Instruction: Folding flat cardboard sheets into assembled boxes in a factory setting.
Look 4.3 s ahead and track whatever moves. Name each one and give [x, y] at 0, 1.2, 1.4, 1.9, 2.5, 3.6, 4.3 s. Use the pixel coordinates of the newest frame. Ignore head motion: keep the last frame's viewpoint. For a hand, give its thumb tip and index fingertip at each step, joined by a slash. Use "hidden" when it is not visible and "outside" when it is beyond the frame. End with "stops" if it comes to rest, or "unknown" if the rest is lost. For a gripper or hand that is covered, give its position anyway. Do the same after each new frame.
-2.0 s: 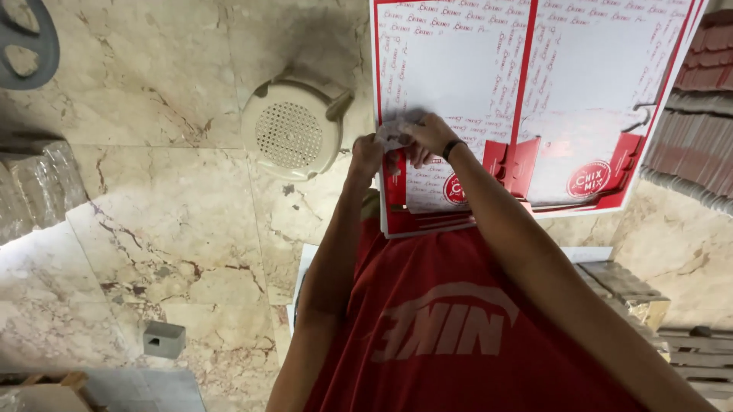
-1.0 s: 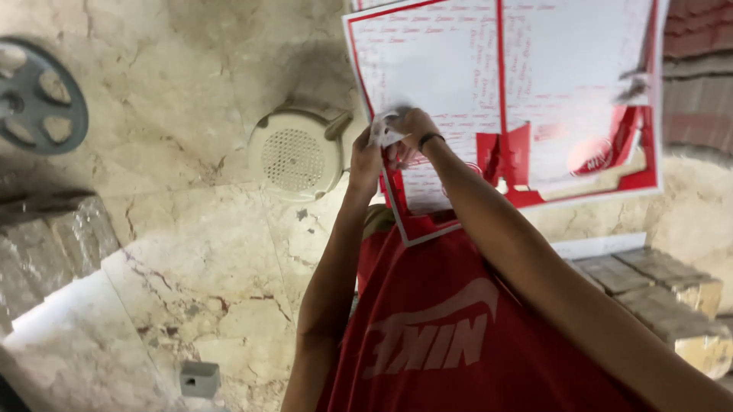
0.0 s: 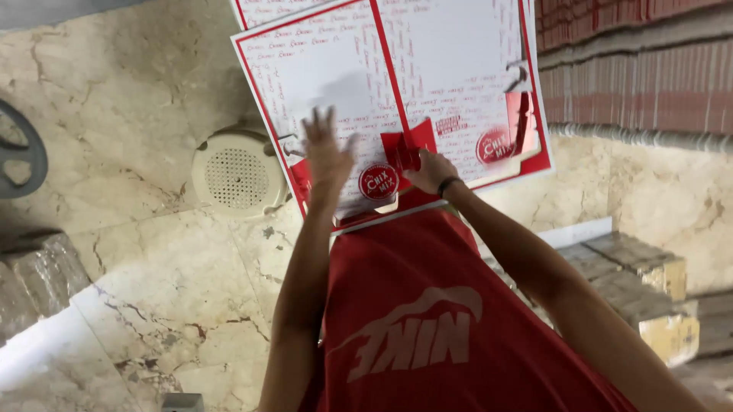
red-bordered die-cut cardboard sheet frame: [399, 101] [402, 91] [404, 94] [402, 97] [401, 95] [405, 87] [408, 92]
red and white Chix Mix box blanks: [334, 120] [342, 109] [345, 111] [342, 114] [342, 112] [345, 104] [342, 110]
red and white Chix Mix box blanks: [464, 80] [470, 70] [473, 73] [467, 79] [466, 74] [470, 66] [468, 65]
left hand: [355, 134]/[328, 108] [377, 124]/[368, 111] [416, 125]/[410, 142] [416, 124]/[429, 126] [417, 117]/[422, 127] [422, 109]/[426, 116] [427, 109]/[426, 104]
right hand: [403, 175]/[417, 164] [411, 169]/[424, 163] [415, 162]/[428, 162] [423, 115]/[429, 113] [429, 113]/[426, 114] [424, 108]/[439, 114] [432, 110]/[426, 108]

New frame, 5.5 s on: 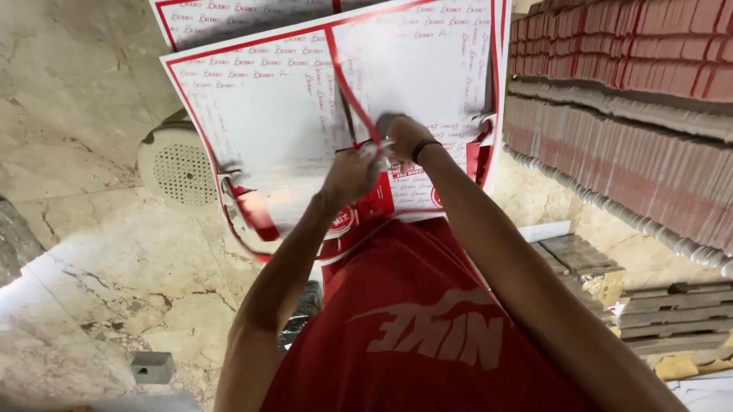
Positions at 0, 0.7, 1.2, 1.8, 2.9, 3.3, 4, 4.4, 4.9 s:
red-bordered die-cut cardboard sheet frame: [355, 135] [352, 137] [353, 136] [348, 207] [385, 211] [387, 203] [363, 163] [356, 118] [361, 123]
red and white Chix Mix box blanks: [281, 149] [283, 152] [281, 157] [285, 254] [444, 231] [448, 224] [438, 168] [427, 113] [424, 107]
red and white Chix Mix box blanks: [421, 112] [422, 122] [421, 129] [401, 166] [317, 199] [319, 188] [287, 173] [280, 141] [297, 142]
left hand: [388, 163]/[374, 171] [346, 183]/[341, 162] [294, 66]/[278, 31] [246, 201]/[255, 175] [383, 285]/[385, 272] [284, 250]/[281, 243] [260, 273]/[238, 251] [258, 239]/[239, 224] [481, 178]/[468, 132]
right hand: [379, 152]/[382, 153] [370, 153]/[380, 145] [414, 230]/[413, 227] [380, 252]/[388, 239] [471, 298]/[448, 277] [454, 303]/[456, 292] [477, 238]/[478, 235] [487, 194]/[483, 190] [486, 198]/[486, 187]

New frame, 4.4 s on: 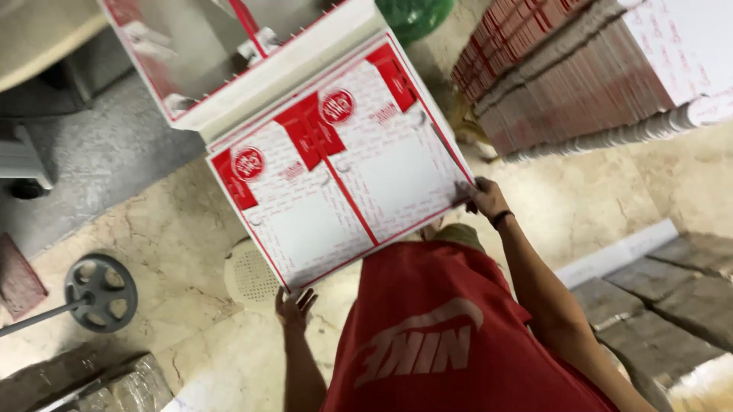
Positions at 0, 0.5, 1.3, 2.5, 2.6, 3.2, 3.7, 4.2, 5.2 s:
red-bordered die-cut cardboard sheet frame: [334, 172] [334, 173] [336, 173] [333, 168] [336, 168] [332, 179] [331, 178] [334, 183] [327, 199]
red and white Chix Mix box blanks: [384, 149] [378, 145] [380, 143] [377, 140] [379, 137] [378, 151] [374, 154] [372, 156] [367, 168]
red and white Chix Mix box blanks: [286, 204] [291, 198] [293, 192] [291, 189] [293, 188] [282, 200] [276, 202] [276, 205] [267, 218]
left hand: [294, 293]/[280, 286] [447, 176]/[417, 147] [455, 187]/[429, 146] [434, 189]/[433, 143] [433, 188]/[434, 147] [385, 206]/[407, 179] [368, 208]/[398, 180] [370, 210]/[397, 182] [368, 202]/[399, 191]
right hand: [462, 188]/[463, 189] [467, 194]/[467, 187] [466, 188]/[464, 202] [453, 189]/[466, 199] [458, 186]/[466, 201] [416, 213]/[417, 219] [381, 224]/[378, 244] [370, 236]/[375, 253] [360, 235]/[360, 232]

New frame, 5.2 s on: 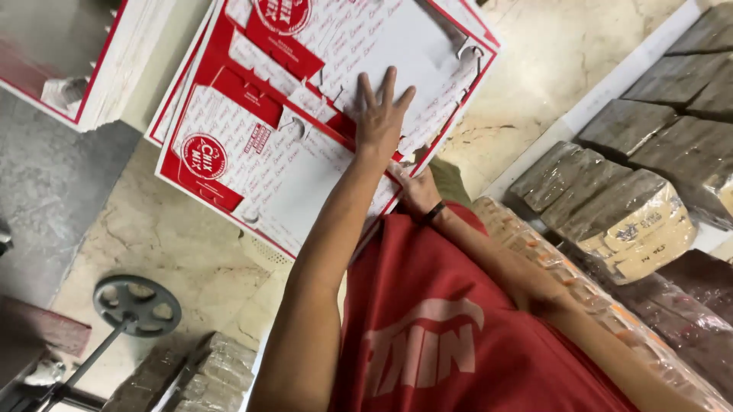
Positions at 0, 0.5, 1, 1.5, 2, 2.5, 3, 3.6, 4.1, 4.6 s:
red-bordered die-cut cardboard sheet frame: [326, 126] [318, 101] [332, 99] [333, 105] [328, 102] [317, 107] [324, 83] [324, 83] [324, 83] [315, 103]
red and white Chix Mix box blanks: [361, 63] [349, 36] [367, 21] [358, 29] [361, 15] outside outside outside outside hidden
red and white Chix Mix box blanks: [269, 181] [271, 172] [305, 163] [310, 172] [301, 189] [300, 192] [301, 134] [301, 134] [301, 134] [282, 186]
left hand: [379, 110]/[413, 78] [399, 121]/[412, 78] [473, 104]/[465, 100] [447, 151]/[450, 138] [457, 153]/[447, 146] [481, 120]/[451, 78] outside outside outside [333, 250]/[317, 247]
right hand: [391, 157]/[386, 153] [482, 54]/[483, 55] [521, 43]/[509, 26] [504, 31]/[499, 30] [469, 53]/[464, 67] outside unknown

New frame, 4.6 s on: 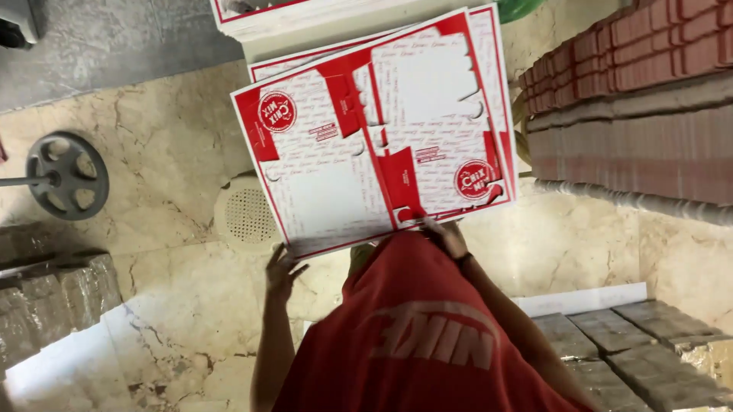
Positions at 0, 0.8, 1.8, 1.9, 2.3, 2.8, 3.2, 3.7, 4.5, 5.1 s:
red-bordered die-cut cardboard sheet frame: [372, 140] [380, 142] [381, 156] [378, 151] [377, 154] [368, 175] [377, 181] [378, 192] [381, 129] [374, 131]
red and white Chix Mix box blanks: [318, 162] [317, 149] [325, 157] [320, 155] [312, 161] [300, 167] [311, 171] [309, 174] [322, 151] [313, 150]
left hand: [292, 250]/[280, 240] [345, 218]/[315, 193] [375, 217]/[363, 175] [371, 219]/[363, 176] [327, 227]/[343, 193] [292, 214]/[334, 195] [294, 216]/[328, 196] [292, 216]/[325, 197] [280, 182]/[271, 152] [267, 188]/[250, 161]
right hand: [420, 223]/[430, 206] [393, 219]/[397, 216] [389, 230]/[392, 234] [389, 231]/[390, 241] [366, 230]/[365, 240] [317, 237]/[317, 242] [296, 244]/[295, 254] [291, 245]/[283, 258] [519, 171]/[536, 175] [501, 162]/[507, 163]

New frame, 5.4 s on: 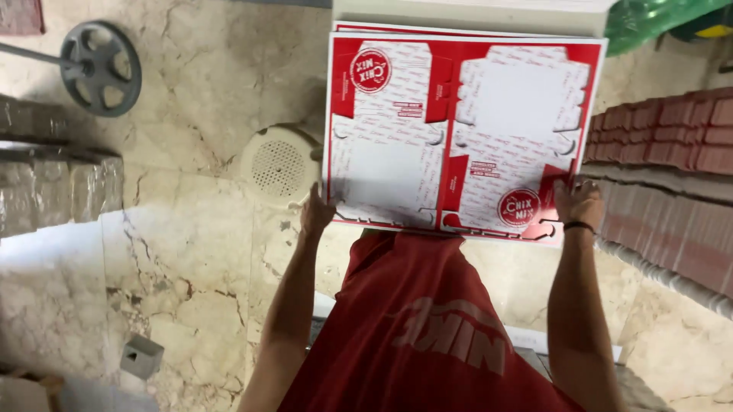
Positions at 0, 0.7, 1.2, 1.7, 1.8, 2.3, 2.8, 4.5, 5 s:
red-bordered die-cut cardboard sheet frame: [450, 132] [455, 135] [460, 133] [457, 139] [455, 144] [468, 143] [477, 134] outside outside
left hand: [331, 199]/[318, 182] [346, 205]/[318, 173] [339, 147]/[347, 111] [342, 144]/[347, 116] [342, 144]/[347, 120] [329, 123]/[343, 88] [327, 125]/[346, 92] outside outside
right hand: [556, 181]/[576, 180] [566, 163]/[600, 120] [585, 163]/[589, 136] [578, 152]/[581, 137] [575, 155]/[578, 137] [627, 150]/[615, 118] [638, 162]/[629, 136] unknown

